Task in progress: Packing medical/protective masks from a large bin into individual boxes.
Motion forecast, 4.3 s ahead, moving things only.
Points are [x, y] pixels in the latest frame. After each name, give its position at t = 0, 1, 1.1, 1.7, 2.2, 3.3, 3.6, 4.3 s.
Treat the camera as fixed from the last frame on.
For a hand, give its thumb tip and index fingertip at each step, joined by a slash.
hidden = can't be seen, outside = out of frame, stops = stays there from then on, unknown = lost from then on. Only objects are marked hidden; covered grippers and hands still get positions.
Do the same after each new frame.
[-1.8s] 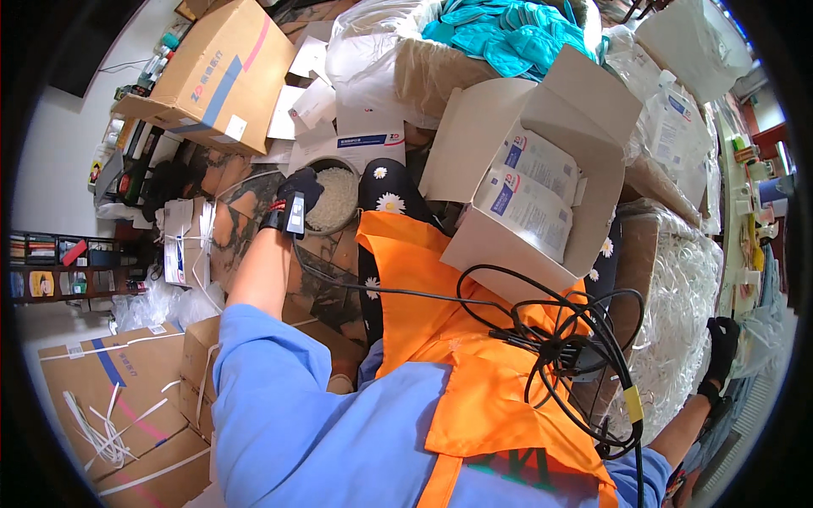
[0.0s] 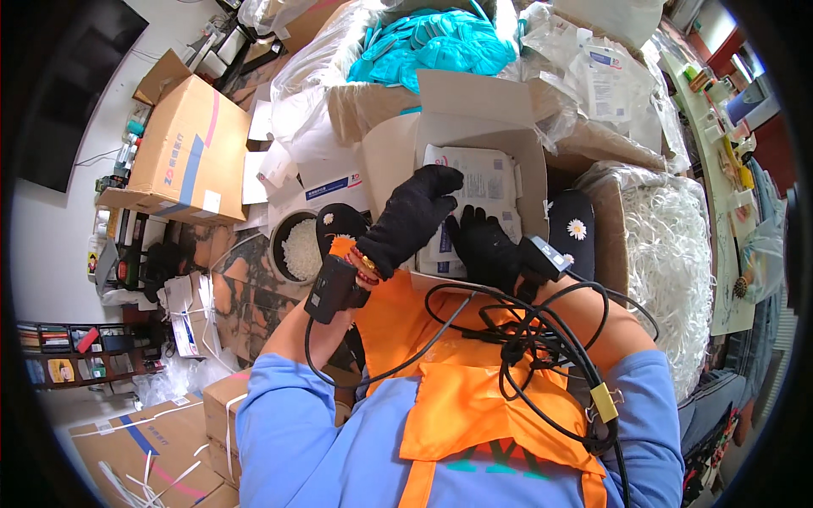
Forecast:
clear and white mask pouches: [467, 248] [470, 227] [470, 226] [478, 222] [483, 224] [481, 242] [474, 245] [482, 232]
teal mask with white straps: hidden [463, 236] [463, 236] [478, 233] [482, 228] [481, 247] [477, 249] [485, 244]
left hand: [449, 206]/[454, 180] [463, 196]/[458, 176] [460, 189]/[455, 177] [463, 213]/[449, 160] [459, 186]/[454, 171] [467, 192]/[472, 180] [474, 198]/[483, 182] [488, 190]/[490, 185]
right hand: [464, 253]/[454, 218] [493, 215]/[476, 182] [488, 218]/[469, 184] [480, 211]/[487, 182] [485, 200]/[491, 189] [475, 205]/[476, 198] [474, 219]/[480, 213] [482, 208]/[483, 199]

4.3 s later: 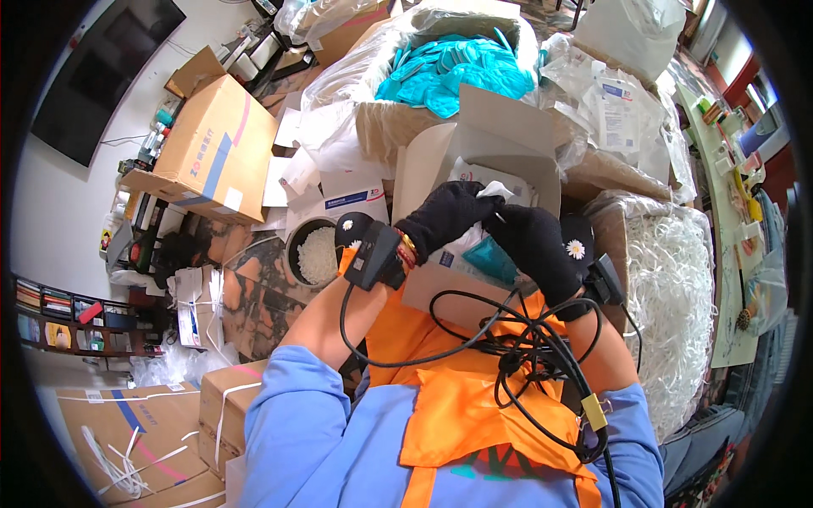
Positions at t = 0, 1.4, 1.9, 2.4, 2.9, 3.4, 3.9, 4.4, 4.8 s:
clear and white mask pouches: [486, 244] [491, 177] [489, 196] [508, 179] [521, 175] [613, 114] [624, 137] stops
teal mask with white straps: [490, 259] [488, 176] [491, 198] [509, 183] [503, 183] [467, 176] [477, 178] stops
clear and white mask pouches: hidden [466, 237] [466, 237] [466, 237] [466, 237] [466, 237] [484, 245] [480, 227] [475, 223]
left hand: [496, 207]/[499, 203] [468, 170]/[475, 158] [428, 152]/[432, 139] [452, 169]/[447, 145] [491, 200]/[488, 187] [476, 186]/[460, 172] [453, 254]/[462, 229] [473, 219]/[471, 208] [477, 200]/[478, 200]
right hand: [489, 223]/[490, 216] [555, 174]/[554, 154] [545, 207]/[536, 194] [572, 210]/[572, 210] [590, 206]/[585, 195] [641, 168]/[641, 166] [534, 143]/[523, 143] [491, 230]/[491, 205] [488, 208]/[486, 204]

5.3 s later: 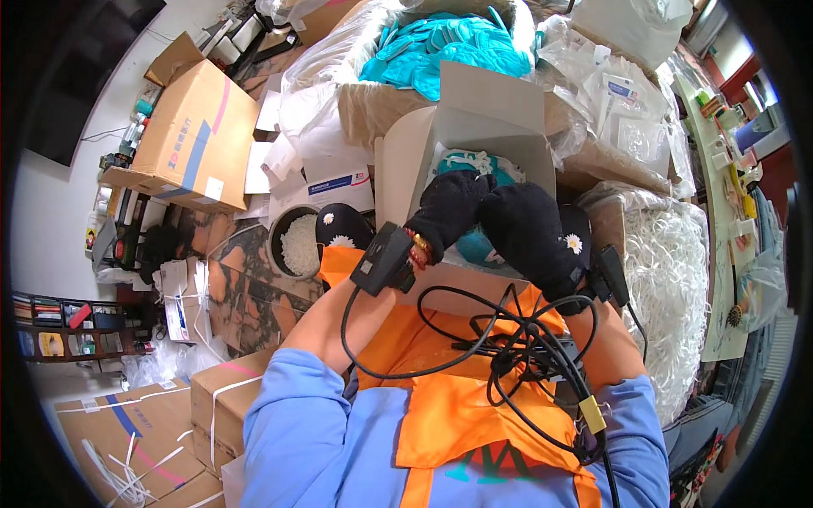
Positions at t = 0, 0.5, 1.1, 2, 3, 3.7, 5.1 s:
clear and white mask pouches: [478, 245] [484, 234] [501, 183] [535, 194] [592, 178] [556, 188] [629, 123]
teal mask with white straps: [475, 246] [485, 220] [498, 184] [525, 200] [475, 181] [449, 161] hidden
teal mask with white straps: hidden hidden hidden hidden [587, 146] [545, 159] [480, 168]
left hand: [476, 200]/[487, 184] [469, 212]/[465, 206] [464, 186]/[468, 165] [483, 205]/[482, 193] [480, 195]/[467, 177] [489, 184]/[497, 174] [473, 169]/[459, 142]
right hand: [490, 215]/[492, 215] [484, 254]/[490, 250] [538, 209]/[545, 181] [593, 201]/[589, 193] [638, 194]/[638, 186] [611, 182]/[611, 172] [668, 168]/[669, 157]

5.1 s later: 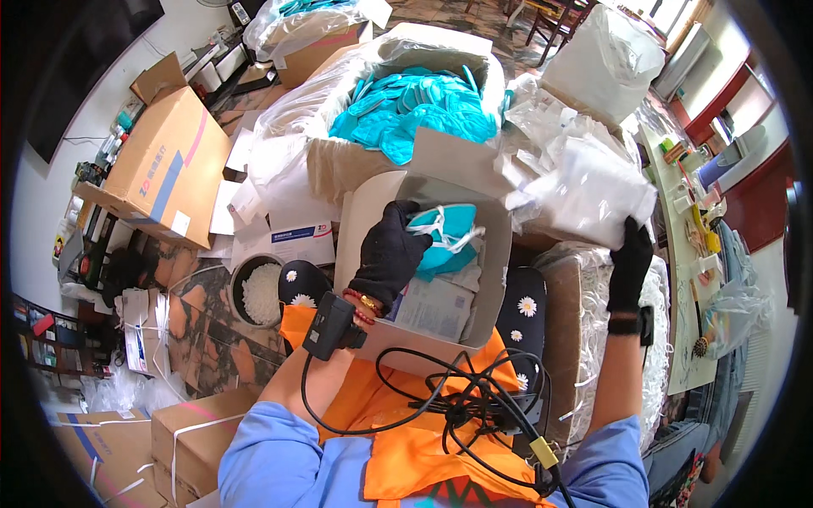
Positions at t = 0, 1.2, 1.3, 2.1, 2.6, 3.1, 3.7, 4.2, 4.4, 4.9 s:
clear and white mask pouches: [592, 190] [586, 219] stops
teal mask with white straps: [443, 237] [421, 251] [421, 251] [421, 251] [421, 251] [421, 251] [421, 251] [421, 251] hidden hidden
clear and white mask pouches: [433, 309] [419, 308] [420, 310] [443, 304] [443, 313] [444, 294] [444, 311] [440, 308] [465, 305] [457, 255]
teal mask with white straps: hidden hidden hidden [455, 309] [449, 310] [455, 309] [464, 308] [473, 307] [477, 306] [467, 251]
left hand: [437, 238]/[425, 212] [389, 284]/[388, 244] [390, 283]/[388, 246] [435, 270]/[425, 256] [453, 252]/[449, 248] [457, 255]/[461, 237] [468, 250]/[461, 246] [434, 240]/[434, 235] [451, 227]/[446, 203] [442, 253]/[441, 231]
right hand: [627, 232]/[630, 221] [405, 300]/[411, 278] [408, 297]/[414, 273] [453, 279]/[449, 265] [455, 276]/[455, 271] [465, 271]/[470, 263] [461, 283]/[468, 286] [462, 309]/[468, 303] [490, 269]/[501, 268] [514, 283]/[518, 244]

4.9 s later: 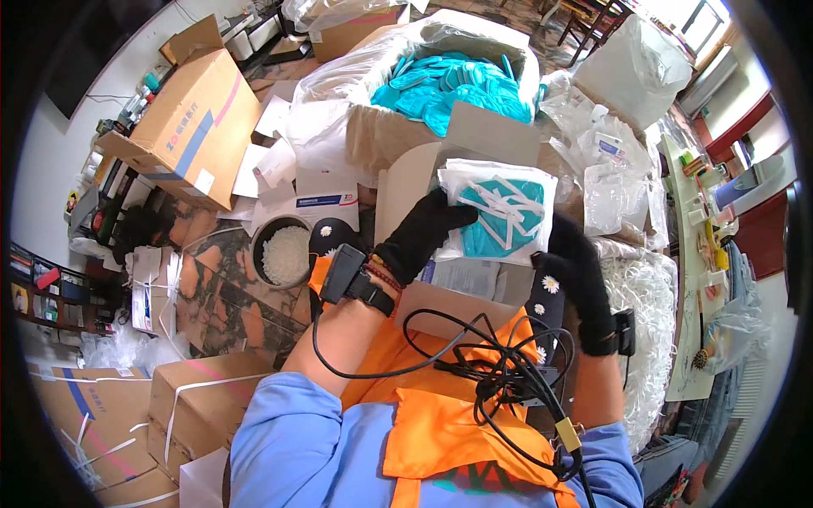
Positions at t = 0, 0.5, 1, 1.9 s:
clear and white mask pouches: [497, 213] [506, 226] [517, 255] [559, 211]
teal mask with white straps: [499, 216] [481, 226] [471, 225] [470, 235]
left hand: [476, 215]/[474, 197] [432, 178]/[449, 169] [447, 181]/[467, 177] [464, 232]/[451, 209]
right hand: [543, 250]/[548, 213] [561, 251]/[556, 246] [575, 246]/[572, 242] [604, 226]/[604, 219]

